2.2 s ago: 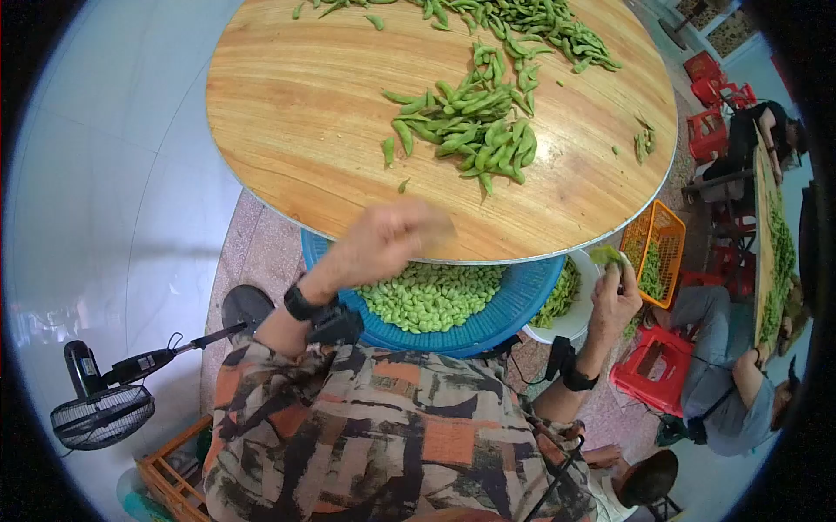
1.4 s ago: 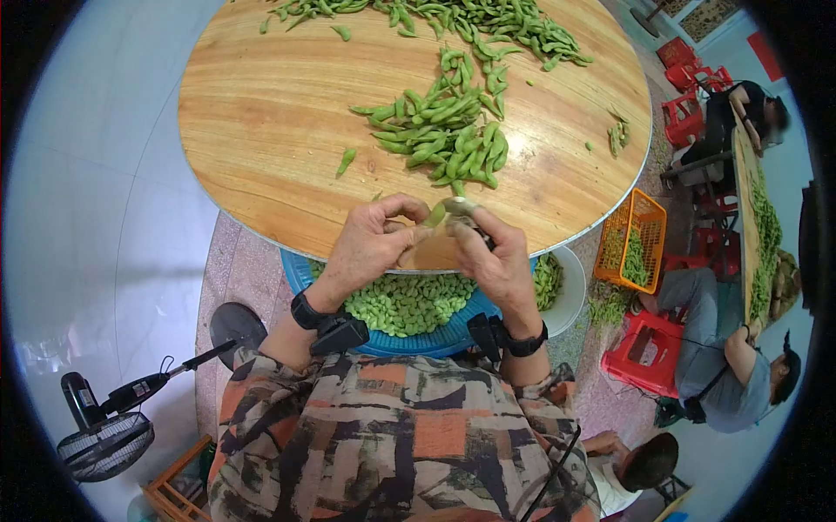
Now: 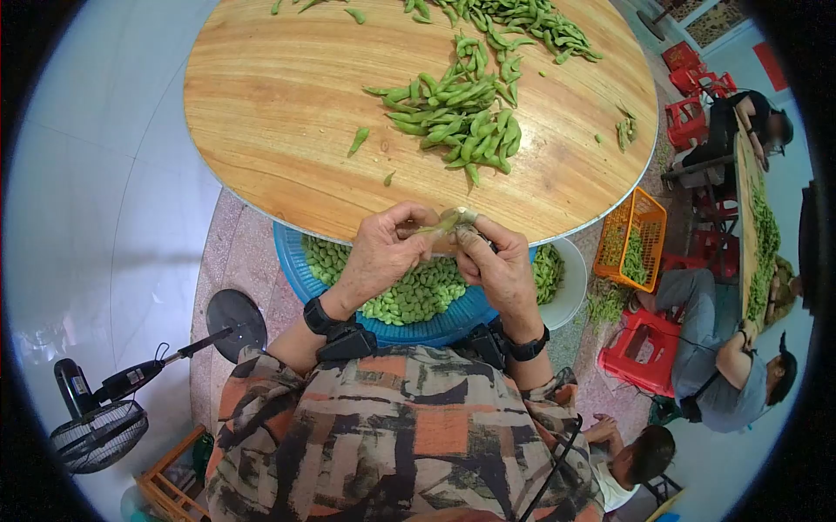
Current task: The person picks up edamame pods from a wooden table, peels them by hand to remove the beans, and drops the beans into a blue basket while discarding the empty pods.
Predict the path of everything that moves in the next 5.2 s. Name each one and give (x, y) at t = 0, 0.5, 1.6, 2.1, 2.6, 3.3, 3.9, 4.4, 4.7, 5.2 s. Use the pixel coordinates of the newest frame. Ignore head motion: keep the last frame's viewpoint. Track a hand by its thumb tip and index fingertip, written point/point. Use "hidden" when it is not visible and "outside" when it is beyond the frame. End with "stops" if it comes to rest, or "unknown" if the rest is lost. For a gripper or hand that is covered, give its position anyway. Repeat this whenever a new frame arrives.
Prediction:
green edamame pod: (447, 223) (450, 236) (438, 230) (443, 231) (574, 228) hidden hidden hidden hidden hidden
green edamame pod: (358, 140) (358, 140) (358, 140) (358, 140) (358, 140) (437, 194) (448, 221) (448, 227) (448, 233) (572, 255)
left hand: (434, 234)/(436, 226) (436, 244)/(443, 243) (432, 232)/(448, 227) (433, 238)/(453, 226) (420, 266)/(426, 259) (432, 201)/(429, 204) (436, 219)/(439, 228) (450, 236)/(441, 229) (441, 244)/(453, 238) (439, 253)/(459, 243)
right hand: (463, 233)/(447, 218) (464, 241)/(447, 232) (453, 239)/(451, 222) (458, 237)/(456, 220) (585, 244)/(586, 229) (472, 213)/(460, 192) (464, 223)/(447, 212) (461, 250)/(455, 231) (456, 245)/(452, 230) (578, 268)/(575, 253)

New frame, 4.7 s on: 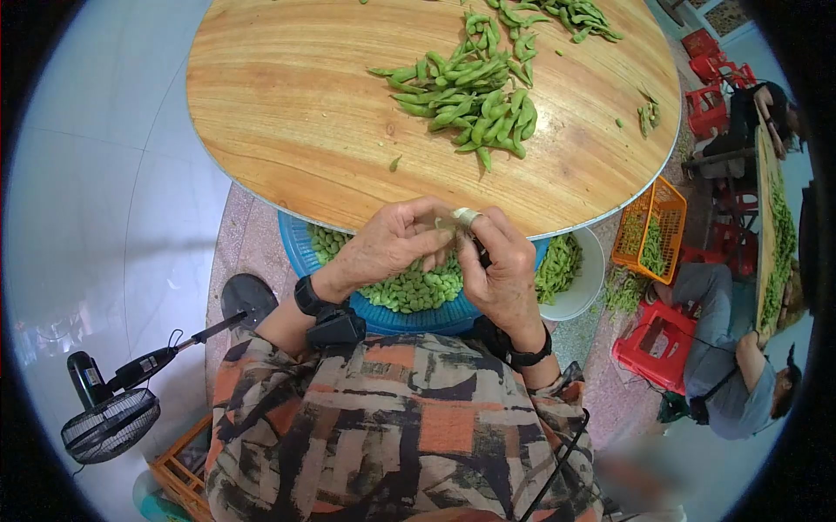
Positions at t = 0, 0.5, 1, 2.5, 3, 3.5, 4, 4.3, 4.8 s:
green edamame pod: (452, 226) (588, 250) hidden hidden hidden hidden hidden hidden hidden
green edamame pod: (483, 158) (483, 158) (497, 154) (457, 208) hidden hidden hidden hidden hidden
green edamame pod: hidden hidden hidden (479, 156) (481, 147) (463, 184) (464, 208) (468, 199) (458, 190)
left hand: (448, 235)/(461, 228) (445, 244)/(468, 234) (490, 164)/(494, 154) (453, 207)/(469, 194) (484, 162)/(473, 154) (449, 199)/(442, 191) (451, 225)/(446, 217) (468, 215)/(464, 212) (450, 193)/(466, 200)
right hand: (464, 237)/(460, 221) (595, 263)/(593, 246) (561, 231)/(559, 208) (474, 224)/(475, 205) (609, 264)/(612, 250) (480, 203)/(466, 189) (482, 212)/(466, 211) (482, 215)/(470, 203) (471, 212)/(470, 195)

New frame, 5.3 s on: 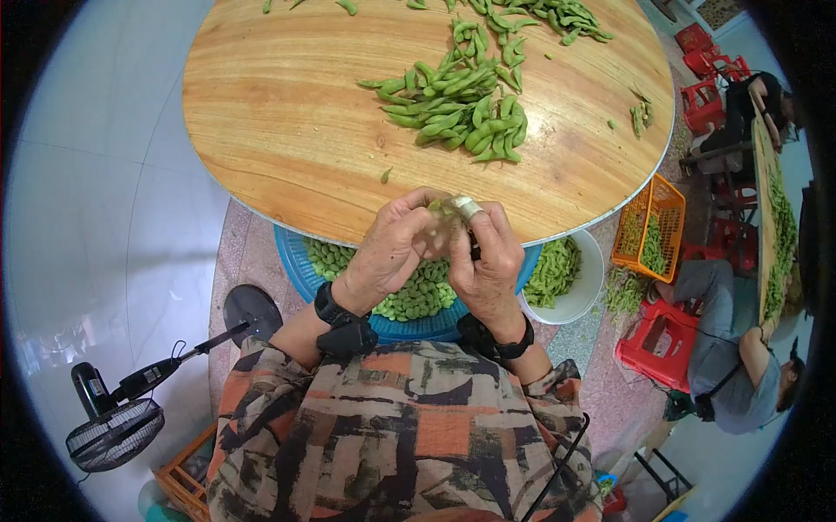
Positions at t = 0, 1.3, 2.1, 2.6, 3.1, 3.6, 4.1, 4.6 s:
green edamame pod: hidden (444, 185) (449, 205) (444, 213) (450, 214) (443, 226) (446, 222) (443, 240)
left hand: (435, 215)/(453, 200) (427, 198)/(425, 196) (432, 213)/(435, 197) (429, 220)/(442, 209) (433, 222)/(447, 208) (444, 228)/(441, 227) (445, 230)/(427, 226) (440, 256)/(427, 239)
right hand: (462, 222)/(459, 205) (456, 198)/(441, 197) (455, 217)/(439, 221) (456, 230)/(453, 223) (459, 229)/(457, 222) (455, 245)/(454, 239) (464, 246)/(460, 235) (462, 260)/(458, 253)

